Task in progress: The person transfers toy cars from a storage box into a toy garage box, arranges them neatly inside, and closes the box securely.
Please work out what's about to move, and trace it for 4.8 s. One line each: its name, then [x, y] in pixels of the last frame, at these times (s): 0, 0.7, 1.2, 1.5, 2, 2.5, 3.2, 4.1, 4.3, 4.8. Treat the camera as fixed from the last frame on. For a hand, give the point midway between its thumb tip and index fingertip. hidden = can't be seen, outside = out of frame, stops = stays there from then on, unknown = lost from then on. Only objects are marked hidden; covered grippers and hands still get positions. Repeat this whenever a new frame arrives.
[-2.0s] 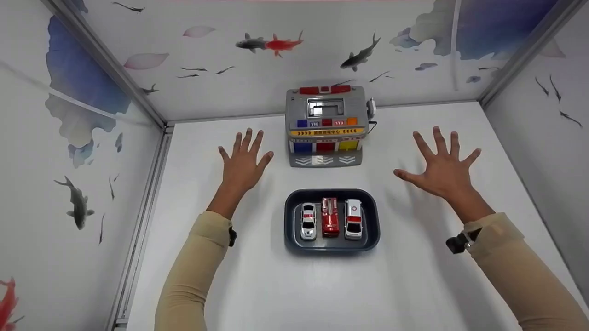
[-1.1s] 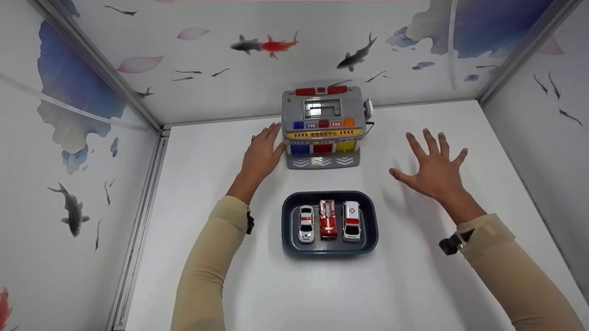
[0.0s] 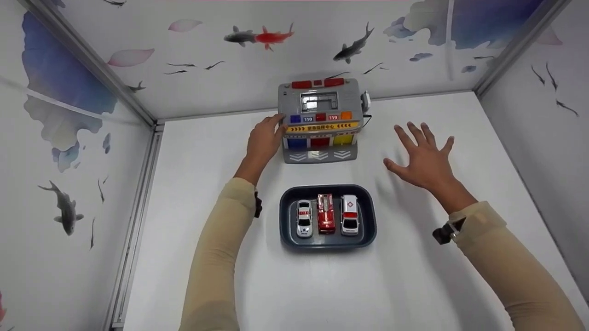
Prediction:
right hand: [394, 145] [376, 139] [355, 135] [351, 132] [353, 127] [354, 126] [362, 126] [361, 125] [361, 126] [355, 131]

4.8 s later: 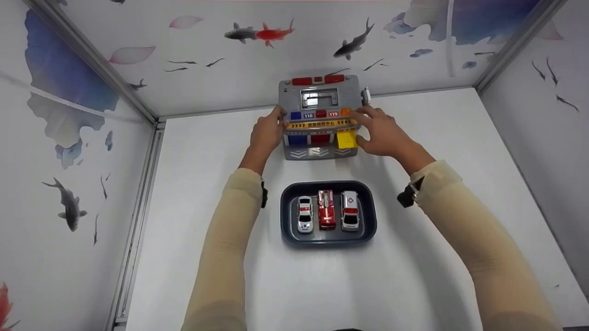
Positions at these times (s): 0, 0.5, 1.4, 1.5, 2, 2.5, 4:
white toy ambulance: [350, 211] [350, 211] [350, 211] [350, 211] [349, 212] [354, 205] [374, 164]
right hand: [356, 128] [350, 160] [350, 218] [350, 218] [348, 220] [353, 214] [374, 173]

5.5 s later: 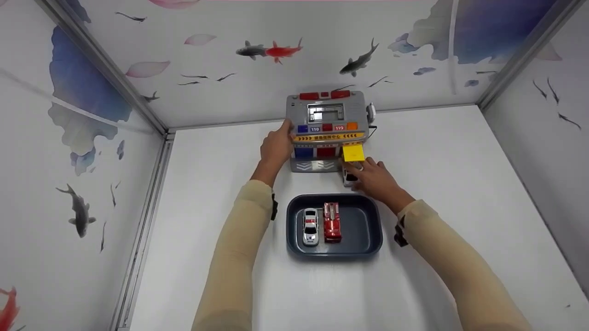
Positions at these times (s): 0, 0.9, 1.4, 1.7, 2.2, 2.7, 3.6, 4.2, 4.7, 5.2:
right hand: [350, 179] [352, 173] [353, 173] [354, 172] [358, 168] [358, 171] [355, 171] [356, 166] [355, 169] [360, 175]

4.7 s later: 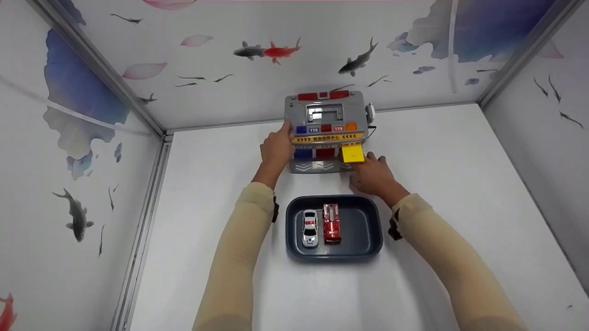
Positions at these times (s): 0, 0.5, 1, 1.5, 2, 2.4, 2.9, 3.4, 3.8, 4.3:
right hand: [355, 170] [360, 175] [365, 154] [350, 147] [350, 145] stops

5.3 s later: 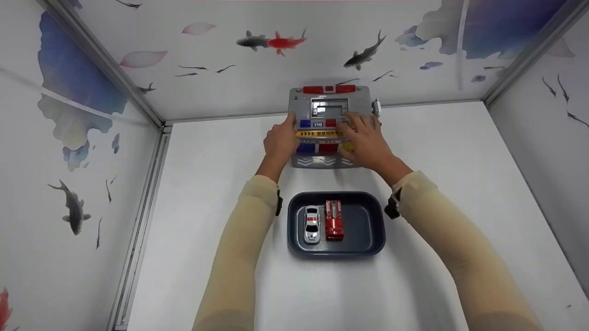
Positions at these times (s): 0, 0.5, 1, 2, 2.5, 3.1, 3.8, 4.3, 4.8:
right hand: [341, 139] [327, 142] [330, 142] [334, 142] [331, 157] [329, 208] [335, 228] stops

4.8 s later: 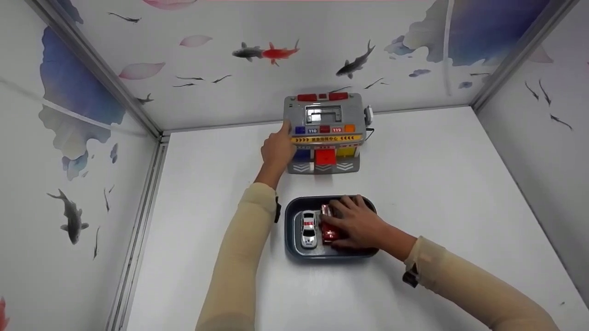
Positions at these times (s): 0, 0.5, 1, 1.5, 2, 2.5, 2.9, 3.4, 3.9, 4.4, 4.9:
red toy fire truck: [329, 224] [330, 225] [330, 225] [334, 225] [346, 197] [353, 173] [342, 177] [332, 180] [328, 179] [324, 174] [323, 173]
right hand: [329, 232] [329, 232] [329, 232] [332, 232] [345, 204] [352, 177] [343, 180] [334, 182] [331, 180] [328, 179] [330, 175]

